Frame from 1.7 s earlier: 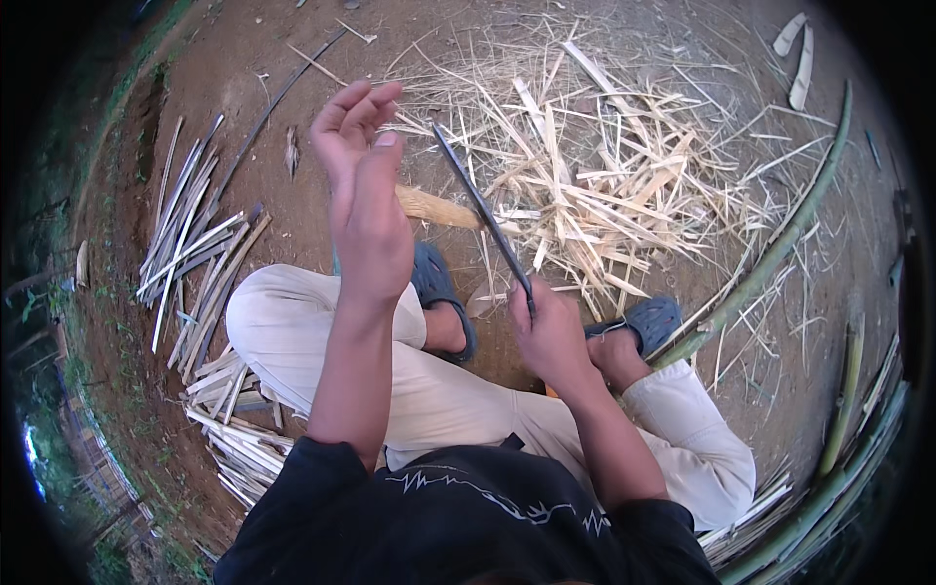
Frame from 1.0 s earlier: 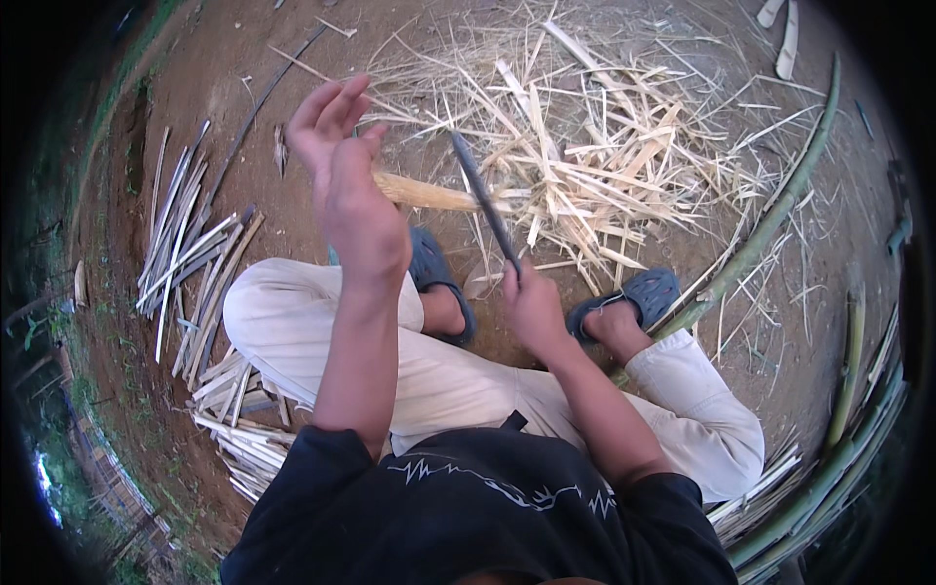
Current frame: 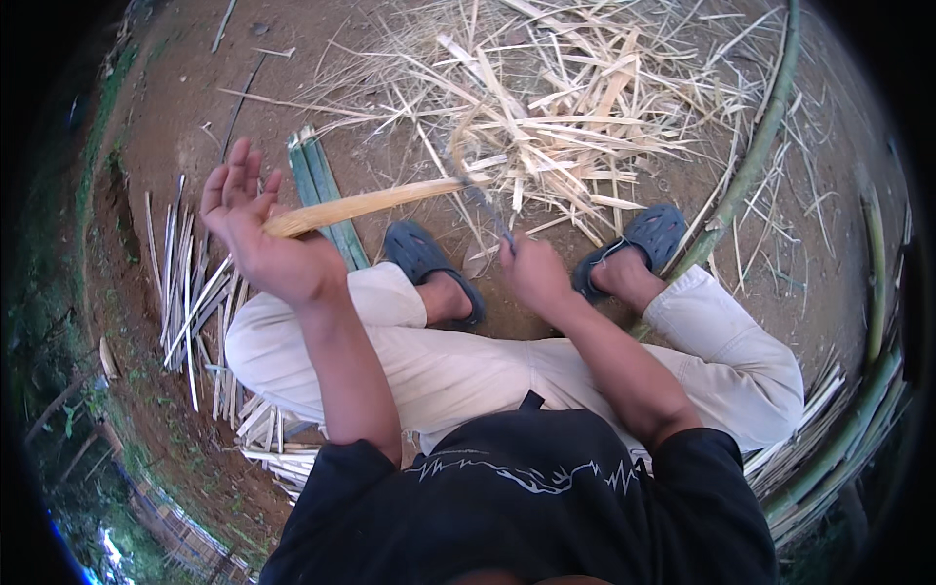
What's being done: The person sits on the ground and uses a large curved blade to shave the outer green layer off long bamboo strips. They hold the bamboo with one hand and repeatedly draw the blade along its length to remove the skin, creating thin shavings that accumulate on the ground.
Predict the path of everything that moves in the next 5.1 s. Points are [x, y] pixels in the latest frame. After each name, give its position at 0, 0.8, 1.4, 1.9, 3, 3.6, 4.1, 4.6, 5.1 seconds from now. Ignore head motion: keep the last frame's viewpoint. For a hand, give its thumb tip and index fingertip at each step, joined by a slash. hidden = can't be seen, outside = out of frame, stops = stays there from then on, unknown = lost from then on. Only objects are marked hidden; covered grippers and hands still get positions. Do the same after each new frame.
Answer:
machete with reddish handle: [491, 214] [502, 186] [516, 187] [519, 196] [393, 214] [360, 249] [418, 209] [458, 191] [487, 183]
pale peeled bamboo strip: [358, 205] [339, 193] [344, 189] [350, 214] [329, 222] [359, 229] [354, 237] [374, 238] [366, 211]
left hand: [248, 196]/[223, 165] [183, 251]/[196, 238] [259, 197]/[275, 180] [218, 215]/[264, 187] [204, 306]/[162, 229] [196, 342]/[183, 214] [220, 326]/[186, 214] [335, 280]/[209, 217] [299, 265]/[201, 191]
right hand: [504, 247]/[515, 250] [506, 217]/[516, 229] [531, 219]/[542, 231] [524, 210]/[523, 236] [442, 264]/[462, 260] [440, 278]/[475, 280] [466, 255]/[488, 259] [480, 252]/[503, 255] [514, 218]/[532, 229]

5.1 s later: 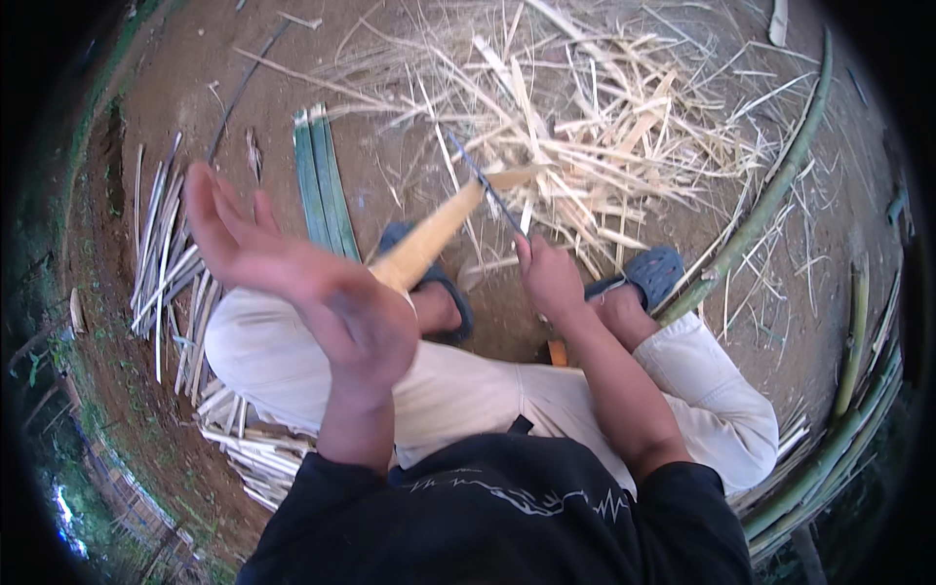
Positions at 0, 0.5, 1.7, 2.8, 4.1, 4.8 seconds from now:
machete with reddish handle: [497, 199] [516, 199] [491, 206] [517, 217] [425, 250] [500, 206]
pale peeled bamboo strip: [424, 243] [427, 229] [420, 230] [389, 212] [421, 228] [409, 237]
left hand: [348, 307]/[209, 175] [288, 311]/[210, 165] [323, 190]/[389, 218] [235, 161]/[292, 184] [371, 285]/[349, 305] [293, 243]/[309, 270]
right hand: [520, 239]/[535, 253] [522, 227]/[532, 243] [501, 235]/[509, 247] [514, 239]/[507, 265] [472, 267]/[482, 258] [513, 246]/[520, 250]

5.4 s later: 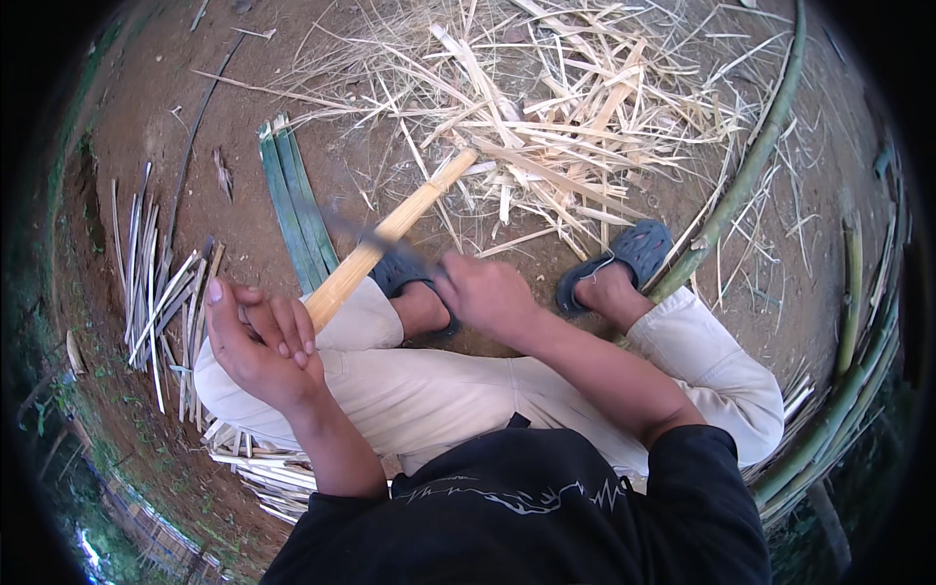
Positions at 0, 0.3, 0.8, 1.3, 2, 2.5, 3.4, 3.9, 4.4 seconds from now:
machete with reddish handle: [383, 244] [464, 190] [380, 249] [491, 188] [497, 194] [498, 204] outside hidden [360, 60]
pale peeled bamboo strip: [374, 246] [373, 244] [378, 234] [378, 226] [370, 235] [359, 241] [325, 281] hidden hidden
left hand: [207, 294]/[254, 294] [204, 286]/[248, 286] [204, 272]/[254, 272] [203, 241]/[249, 243] [207, 247]/[239, 255] [194, 260]/[222, 265] [174, 516]/[187, 499] [263, 108]/[353, 158] [387, 5]/[488, 103]
right hand: [447, 263]/[460, 261] [491, 232]/[500, 236] [444, 258]/[462, 255] [496, 217]/[510, 223] [498, 226]/[504, 235] [494, 232]/[498, 248] outside unknown

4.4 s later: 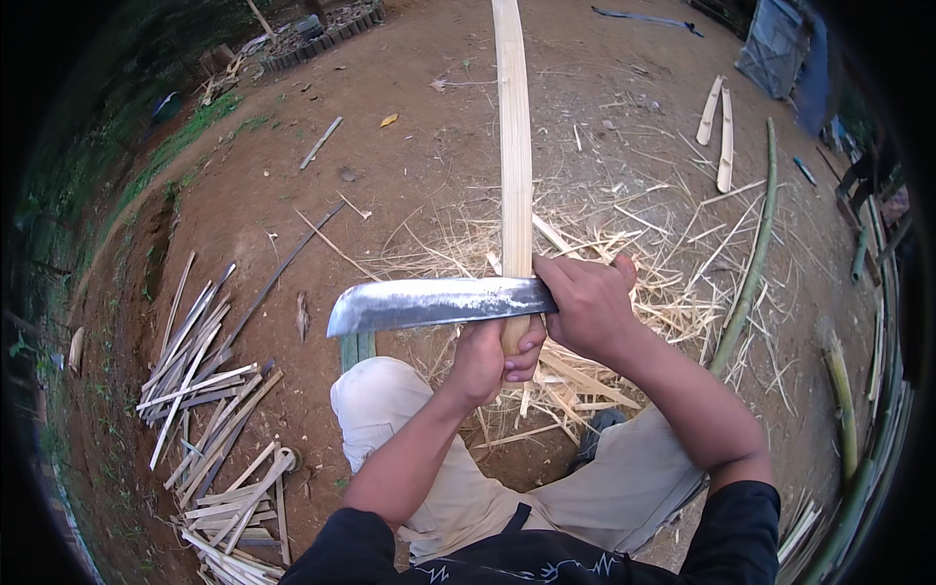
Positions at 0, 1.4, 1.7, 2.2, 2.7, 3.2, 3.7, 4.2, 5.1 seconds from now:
machete with reddish handle: [475, 298] [705, 175] [645, 172] [493, 299] [575, 203] [481, 371] [468, 408] [632, 219] [672, 173]
pale peeled bamboo strip: [516, 168] [570, 304] [504, 280] [557, 249] [549, 283] [539, 291] [540, 270] [602, 286] [572, 294]
left hand: [496, 279]/[529, 332] [502, 467]/[512, 485] [499, 387]/[517, 397] [550, 361]/[555, 385] [537, 421]/[539, 446] [523, 427]/[532, 451] [516, 417]/[528, 446] [531, 483]/[530, 505] [495, 429]/[511, 459]
right hand: [552, 295]/[542, 268] [698, 213]/[699, 218] [647, 208]/[650, 212] [575, 280]/[579, 283] [633, 221]/[639, 231] [562, 345]/[568, 347] [556, 369]/[565, 372] [652, 250]/[651, 249] [635, 203]/[632, 218]

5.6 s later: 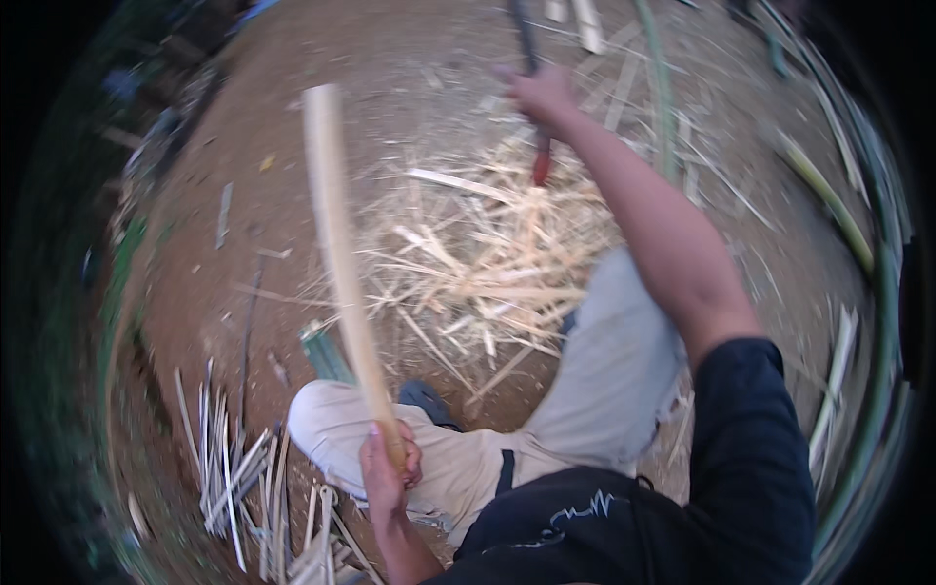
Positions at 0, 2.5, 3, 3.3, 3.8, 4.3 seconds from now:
machete with reddish handle: [528, 51] [628, 97] [496, 74] [496, 64] [502, 22] [456, 27]
green-skinned bamboo strip: hidden [581, 172] [498, 154] [490, 136] [475, 151] [348, 144]
right hand: [493, 74]/[512, 94] [634, 121]/[608, 108] [520, 103]/[482, 92] [505, 88]/[476, 79] [523, 41]/[484, 43] [469, 82]/[458, 64]

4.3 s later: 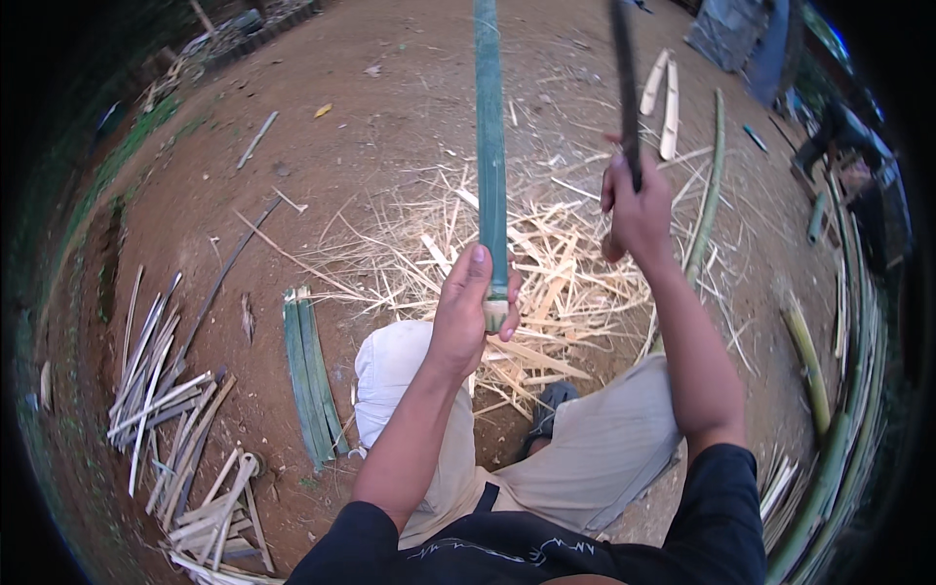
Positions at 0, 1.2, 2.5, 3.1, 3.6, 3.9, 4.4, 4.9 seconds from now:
machete with reddish handle: [629, 110] [528, 129] [520, 121] [484, 159] [451, 199] [396, 356] [477, 176] [427, 273]
green-skinned bamboo strip: [491, 154] [528, 192] [506, 216] [499, 280] [442, 214] [456, 191] [500, 222] [467, 223]
left hand: [478, 248]/[511, 263] [497, 338]/[523, 368] [500, 411]/[492, 403] [469, 476]/[463, 477] [448, 342]/[463, 380] [462, 329]/[481, 363] [505, 402]/[511, 435] [484, 366]/[498, 390]
right hand: [612, 162]/[608, 140] [579, 168]/[591, 173] [568, 162]/[574, 162] [621, 161]/[620, 161] [525, 213]/[530, 212] [490, 310]/[496, 305] [554, 188]/[571, 199] [513, 263]/[513, 261]

